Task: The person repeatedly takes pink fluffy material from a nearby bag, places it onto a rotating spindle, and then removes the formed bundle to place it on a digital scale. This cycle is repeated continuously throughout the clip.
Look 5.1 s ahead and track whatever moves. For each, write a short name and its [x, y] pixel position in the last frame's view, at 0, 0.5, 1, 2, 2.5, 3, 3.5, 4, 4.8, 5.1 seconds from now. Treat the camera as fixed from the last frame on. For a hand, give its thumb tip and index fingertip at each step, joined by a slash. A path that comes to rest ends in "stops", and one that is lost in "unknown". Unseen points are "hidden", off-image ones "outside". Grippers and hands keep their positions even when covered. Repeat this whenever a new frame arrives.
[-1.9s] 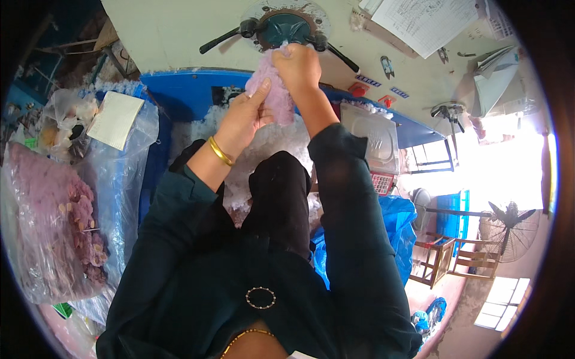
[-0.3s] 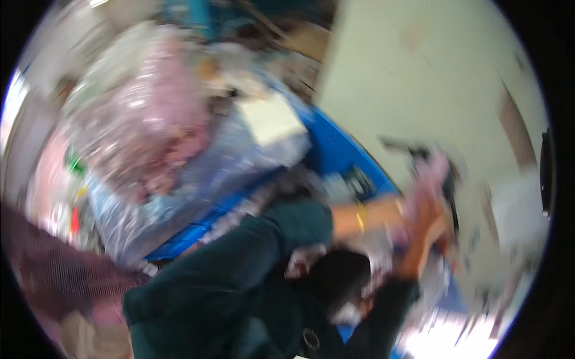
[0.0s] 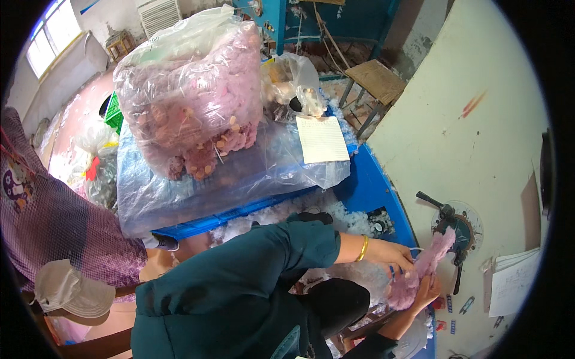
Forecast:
pink plush bunny: [419, 272] [415, 274] [422, 278] [420, 273] [389, 308] [402, 338] [406, 318] hidden hidden hidden
pink plush bunny: hidden hidden hidden hidden hidden hidden hidden hidden [353, 264] [365, 281]
left hand: [414, 276]/[413, 275] [419, 286]/[416, 292] [410, 284]/[415, 275] [423, 271]/[418, 264] [364, 295]/[372, 292] [347, 279]/[344, 283] [342, 298]/[341, 298] [253, 161]/[240, 150] [322, 278]/[327, 270] [325, 288]/[331, 284]
right hand: [424, 279]/[426, 274] [411, 277]/[427, 270] [413, 280]/[419, 281] [440, 266]/[431, 265] [386, 316]/[399, 307] [419, 346]/[416, 353] [397, 319]/[410, 319] outside [359, 258]/[349, 257] [381, 286]/[373, 277]

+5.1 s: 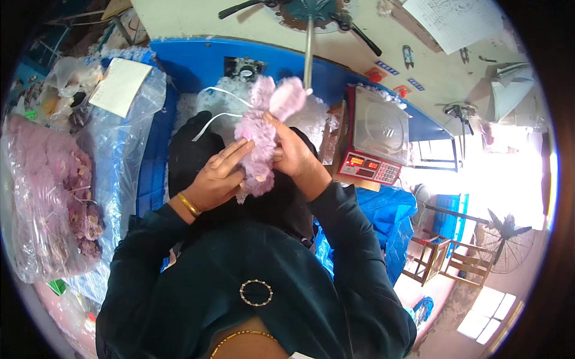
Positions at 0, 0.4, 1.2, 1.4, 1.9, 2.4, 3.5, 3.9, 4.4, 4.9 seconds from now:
pink plush bunny: [261, 135] [270, 141] [290, 94] [292, 64] [298, 81] [308, 67] [279, 119] [295, 50] [294, 63] [288, 63]
left hand: [243, 180]/[240, 172] [258, 143]/[268, 139] [286, 69]/[290, 63] [288, 60]/[291, 63] [284, 81]/[290, 78] [299, 97]/[293, 78] [277, 79]/[295, 84] [311, 94]/[292, 89] [291, 56]/[292, 66] [300, 84]/[291, 80]
right hand: [278, 123]/[259, 126] [282, 160]/[271, 132] [304, 95]/[309, 83] [304, 63]/[317, 53] [315, 64]/[331, 51] [321, 31]/[322, 27] [284, 135]/[306, 132] [299, 44]/[309, 50] [299, 35]/[308, 45] [298, 43]/[303, 53]

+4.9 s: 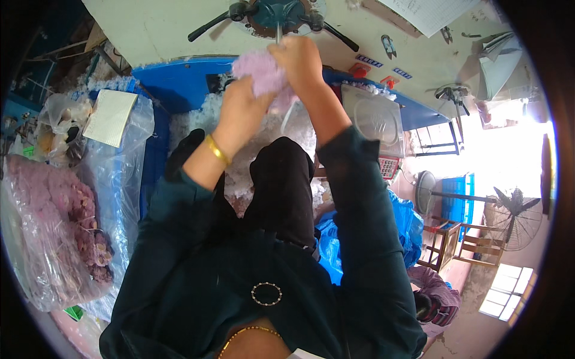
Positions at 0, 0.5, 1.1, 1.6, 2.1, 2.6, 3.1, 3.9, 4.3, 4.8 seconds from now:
pink plush bunny: [264, 76] [268, 86] [262, 60] [271, 92] [255, 53] [248, 55] [251, 54] [294, 122] [368, 122] [372, 127]
left hand: [278, 95]/[269, 92] [268, 110]/[272, 97] [278, 94]/[278, 80] [261, 100]/[271, 92] [259, 84]/[267, 78] [237, 80]/[241, 72] [234, 77]/[248, 78] [256, 137]/[273, 132] [250, 160]/[260, 165] [243, 163]/[251, 168]
right hand: [271, 53]/[278, 62] [279, 86]/[291, 95] [276, 64]/[286, 75] [289, 92]/[301, 101] [235, 78]/[269, 72] [233, 80]/[259, 81] [236, 73]/[258, 85] [289, 148]/[303, 114] [377, 113]/[386, 115] [359, 114]/[364, 114]

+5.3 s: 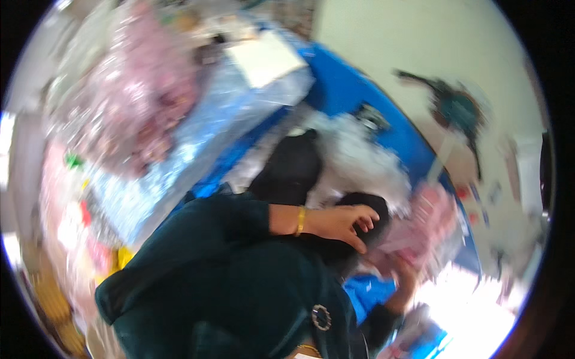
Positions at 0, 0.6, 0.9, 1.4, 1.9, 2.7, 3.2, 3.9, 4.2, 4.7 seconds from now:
pink plush bunny: [418, 232] [447, 153] [443, 172] hidden hidden hidden hidden hidden hidden hidden
pink plush bunny: hidden hidden hidden hidden [182, 119] [380, 202] [379, 217] [414, 145] [425, 162] [432, 161]
left hand: [361, 241]/[372, 223] [438, 175]/[441, 162] [408, 206]/[404, 202] [162, 143]/[149, 140] [200, 142]/[194, 133] [370, 202]/[376, 199] [383, 211]/[394, 195] [420, 144]/[421, 150] [421, 149]/[423, 149] [413, 180]/[418, 163]
right hand: [391, 251]/[408, 231] [450, 151]/[455, 142] [439, 191]/[448, 177] [403, 289]/[410, 284] [344, 198]/[339, 185] [376, 213]/[388, 196] [384, 221]/[386, 199] [424, 159]/[439, 160] [443, 144]/[452, 144] [443, 140]/[452, 138]

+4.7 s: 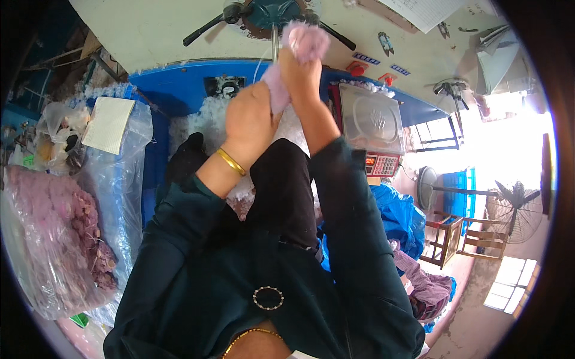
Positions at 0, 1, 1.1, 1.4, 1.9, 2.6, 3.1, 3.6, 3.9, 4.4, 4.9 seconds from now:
pink plush bunny: [283, 76] [257, 130] [259, 129] [262, 59] [267, 76] [261, 81] [275, 61] [258, 71] [257, 76] [260, 77] [254, 85]
left hand: [279, 108]/[267, 92] [255, 102]/[277, 104] [253, 101]/[275, 99] [283, 101]/[270, 99] [256, 67]/[270, 77] [267, 90]/[272, 87] [278, 103]/[280, 79] [273, 103]/[274, 83] [271, 117]/[274, 93] [274, 93]/[275, 82] [257, 95]/[262, 86]
right hand: [280, 50]/[290, 40] [264, 159]/[285, 151] [264, 146]/[286, 140] [267, 54]/[283, 57] [264, 41]/[277, 45] [267, 58]/[281, 64] [281, 81]/[279, 77] [269, 81]/[274, 81] [270, 87]/[273, 90] [267, 92]/[278, 76] [257, 82]/[263, 81]

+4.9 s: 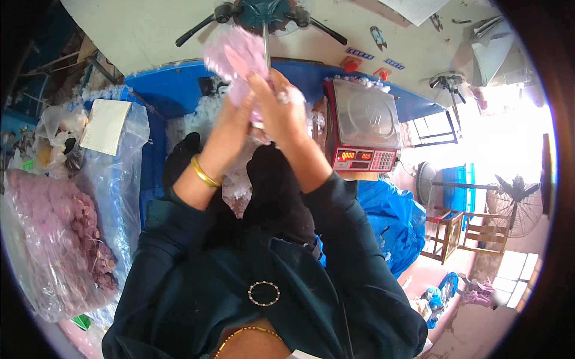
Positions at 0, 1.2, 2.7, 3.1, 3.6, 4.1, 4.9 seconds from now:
pink plush bunny: [246, 83] [269, 88] [327, 116] [318, 153] hidden hidden hidden
pink plush bunny: hidden hidden hidden hidden hidden [183, 175] [255, 156]
left hand: [248, 92]/[255, 83] [278, 90]/[263, 82] [257, 181]/[256, 172] [280, 190]/[280, 171] [113, 246]/[107, 253] [199, 209]/[193, 200] [249, 171]/[259, 166]
right hand: [249, 79]/[255, 78] [277, 49]/[261, 66] [321, 127]/[326, 111] [334, 189]/[318, 166] [388, 194]/[392, 184] [212, 170]/[208, 182] [261, 183]/[247, 147]

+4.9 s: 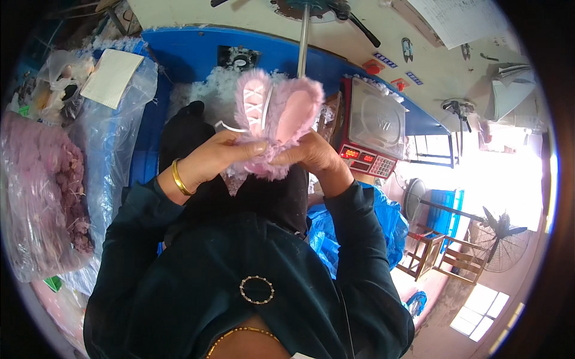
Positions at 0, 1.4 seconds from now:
pink plush bunny: [270, 133] [293, 69]
left hand: [261, 147]/[271, 144] [277, 64]/[285, 66]
right hand: [273, 162]/[262, 122] [313, 44]/[318, 38]

